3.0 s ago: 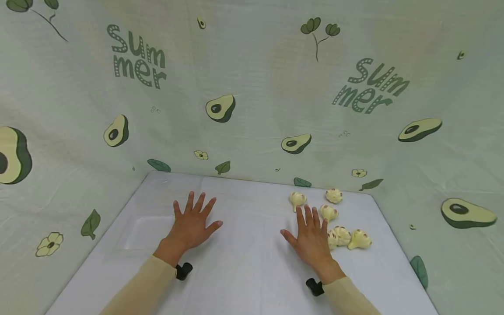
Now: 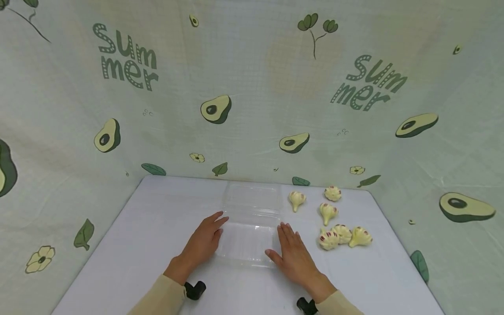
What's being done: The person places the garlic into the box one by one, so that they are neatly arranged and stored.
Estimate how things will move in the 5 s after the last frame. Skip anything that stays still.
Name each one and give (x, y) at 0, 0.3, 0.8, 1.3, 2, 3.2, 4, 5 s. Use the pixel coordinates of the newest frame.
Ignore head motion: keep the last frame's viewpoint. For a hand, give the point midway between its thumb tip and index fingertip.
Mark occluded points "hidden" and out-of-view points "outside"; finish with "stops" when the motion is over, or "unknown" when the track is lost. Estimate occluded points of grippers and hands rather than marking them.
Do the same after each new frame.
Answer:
left hand: (224, 227) (217, 220) (217, 221) stops
right hand: (275, 242) (275, 242) (275, 242) (275, 242) (275, 242) (329, 235) (326, 237) (320, 238)

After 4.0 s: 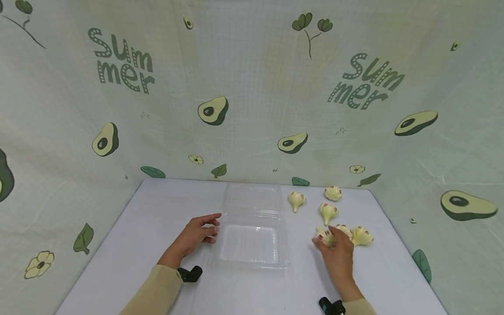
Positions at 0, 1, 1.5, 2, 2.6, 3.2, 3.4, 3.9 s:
garlic bulb: (325, 236) (320, 236) (319, 236) (319, 235) (315, 232) (301, 227) (292, 223) (274, 216)
right hand: (326, 237) (320, 239) (320, 235) (320, 236) (319, 230) (304, 225) (296, 221) (278, 214)

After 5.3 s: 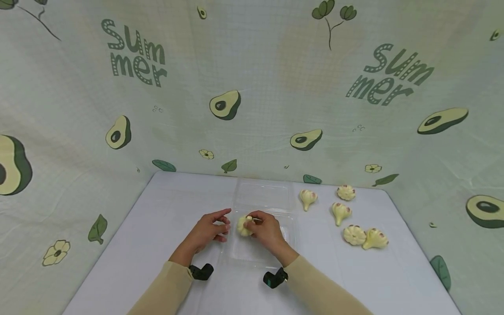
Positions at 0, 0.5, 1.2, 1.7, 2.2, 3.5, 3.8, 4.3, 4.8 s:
right hand: (245, 225) (245, 228) (245, 228) (244, 228) (245, 227) (369, 224) (378, 232) (378, 239) (377, 239)

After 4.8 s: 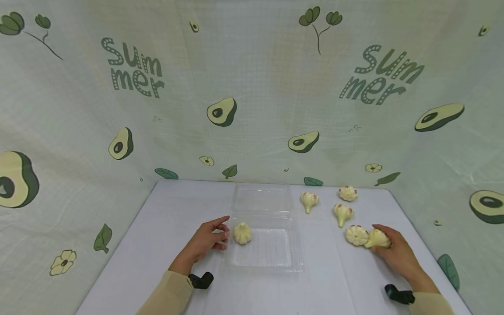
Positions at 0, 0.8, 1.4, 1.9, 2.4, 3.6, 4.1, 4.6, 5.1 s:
garlic bulb: (378, 239) (384, 232) (381, 227) (370, 221) (344, 217) (283, 215) (269, 222) (262, 231) (262, 235)
right hand: (380, 239) (390, 232) (386, 227) (373, 220) (351, 214) (288, 214) (272, 221) (264, 229) (264, 234)

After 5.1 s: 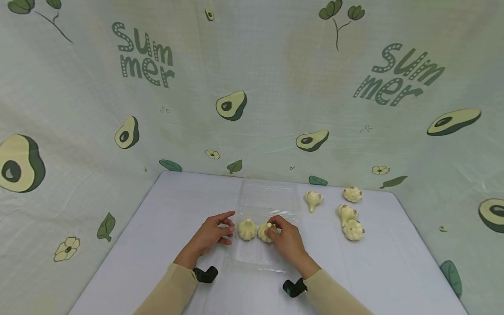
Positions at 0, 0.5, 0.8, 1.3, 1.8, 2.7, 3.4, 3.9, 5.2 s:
garlic bulb: (354, 230) (354, 230) (354, 230) (354, 230) (354, 230) (354, 230) (352, 231) (351, 227) (339, 219)
right hand: (269, 231) (267, 230) (267, 231) (269, 227) (300, 211) (358, 228) (357, 233) (355, 231) (340, 217)

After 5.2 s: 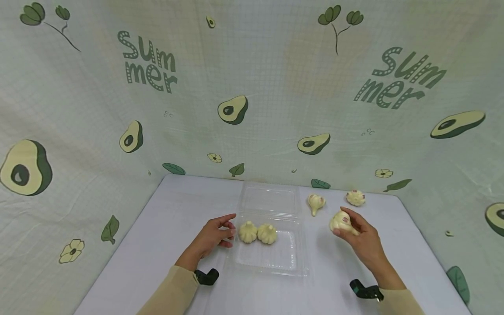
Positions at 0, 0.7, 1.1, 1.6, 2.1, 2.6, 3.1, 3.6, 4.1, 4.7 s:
garlic bulb: (341, 222) (339, 220) (334, 221) (330, 220) (321, 219) (301, 221) (290, 227) (287, 232) stops
right hand: (342, 220) (342, 219) (339, 221) (337, 217) (330, 220) (310, 221) (296, 227) (291, 233) stops

